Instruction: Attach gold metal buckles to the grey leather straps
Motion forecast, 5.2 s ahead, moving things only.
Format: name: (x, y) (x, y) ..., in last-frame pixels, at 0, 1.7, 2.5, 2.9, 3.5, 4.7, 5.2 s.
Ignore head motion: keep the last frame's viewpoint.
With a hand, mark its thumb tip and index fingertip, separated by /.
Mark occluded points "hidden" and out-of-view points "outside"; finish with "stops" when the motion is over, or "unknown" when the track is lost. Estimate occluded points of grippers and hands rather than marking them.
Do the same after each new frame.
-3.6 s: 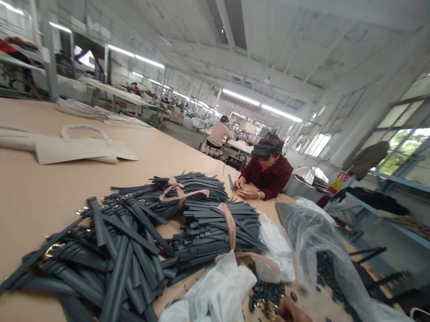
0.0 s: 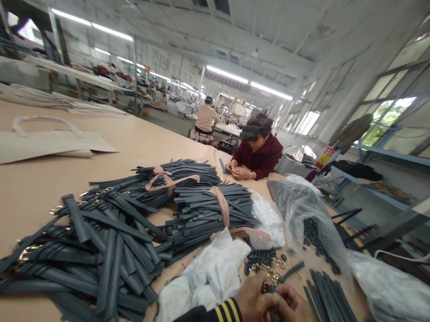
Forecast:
grey leather strap: (288, 275) (285, 314) hidden hidden hidden hidden hidden
grey leather strap: hidden hidden (325, 308) (316, 302) (272, 281) (272, 290) (281, 300)
left hand: (277, 297)/(271, 290) outside unknown

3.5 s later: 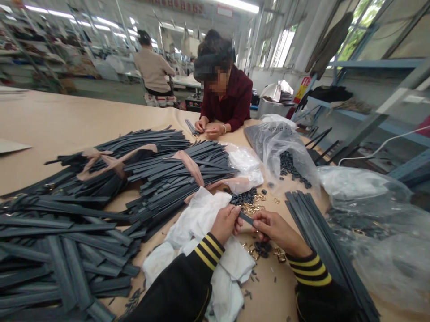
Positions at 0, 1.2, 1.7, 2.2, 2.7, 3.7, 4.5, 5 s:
grey leather strap: (248, 220) (249, 226) (257, 231) (257, 228) (275, 212) (259, 223) (254, 226) (250, 225)
left hand: (241, 207)/(240, 219) (245, 214)/(243, 218) (256, 229)/(257, 236) (253, 229)/(251, 230) (269, 254)/(270, 257) (251, 226)/(250, 225) (252, 223)/(253, 223) (255, 222)/(252, 231)
right hand: (252, 222)/(251, 223) (251, 227)/(250, 230) (258, 232)/(258, 237) (258, 230)/(259, 231) (274, 215)/(273, 219) (253, 221)/(251, 228) (257, 227)/(259, 239) (253, 226)/(254, 232)

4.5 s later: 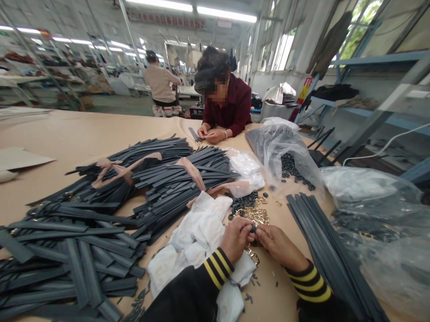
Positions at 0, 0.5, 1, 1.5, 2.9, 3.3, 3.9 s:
grey leather strap: (254, 229) (250, 228) (266, 215) (260, 220) (260, 223) (261, 220) (259, 224)
left hand: (252, 226)/(254, 226) (255, 225)/(253, 234) (241, 227)/(243, 230) (251, 246)/(250, 249) (254, 227)/(252, 230) (255, 224)/(249, 228) (252, 222)/(252, 230)
right hand: (257, 230)/(260, 242) (253, 229)/(255, 235) (271, 220)/(269, 223) (266, 227)/(263, 229) (255, 227)/(256, 232) (255, 225)/(253, 230) (252, 228)/(254, 234)

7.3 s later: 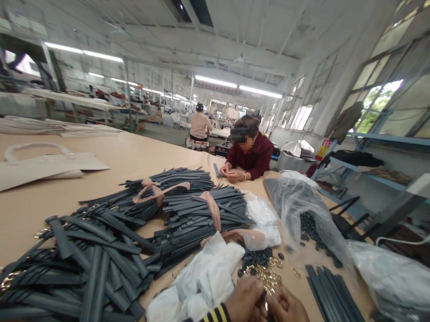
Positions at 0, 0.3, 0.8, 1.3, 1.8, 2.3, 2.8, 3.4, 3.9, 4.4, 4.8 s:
grey leather strap: (265, 302) (267, 305) (273, 312) (268, 300) (290, 302) (280, 290) (270, 283) stops
left hand: (261, 279)/(265, 295) (270, 295)/(272, 299) (270, 291)/(263, 301) (272, 294)/(264, 297) (264, 279)/(260, 288) (265, 280)/(260, 286) (263, 277)/(260, 282) (266, 281)/(261, 287) (263, 276)/(258, 282) stops
right hand: (265, 292)/(276, 306) (267, 304)/(278, 311) (266, 313)/outside (271, 305)/outside (303, 304)/(301, 304) outside (273, 287)/(276, 292) (273, 290)/(276, 298) (275, 286)/(278, 292) (275, 286)/(279, 293) (274, 288)/(277, 296)

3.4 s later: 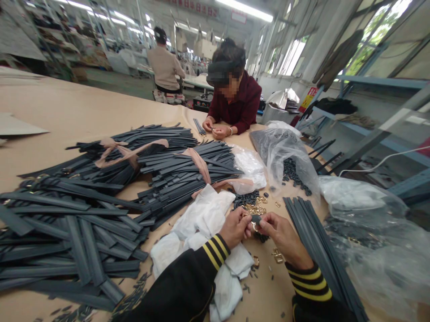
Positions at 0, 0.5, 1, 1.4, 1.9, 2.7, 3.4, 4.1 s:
grey leather strap: (257, 218) (257, 214) (257, 216) (256, 216) (256, 216) (250, 219) (265, 226) (259, 225)
right hand: (259, 220)/(261, 225) (261, 217)/(263, 220) (262, 217)/(264, 221) (260, 218)/(262, 223) (258, 220)/(261, 224) (250, 220)/(250, 218) (271, 219)/(268, 213) (256, 230)/(264, 241)

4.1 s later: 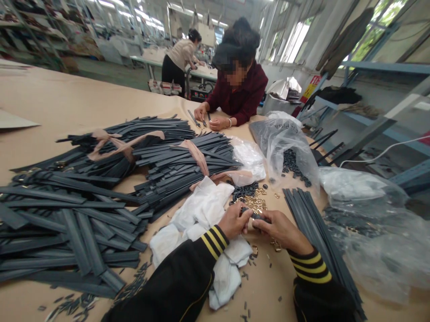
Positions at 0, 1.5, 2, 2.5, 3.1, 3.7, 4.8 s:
grey leather strap: hidden hidden hidden (301, 213) (288, 199) (250, 212) (253, 213)

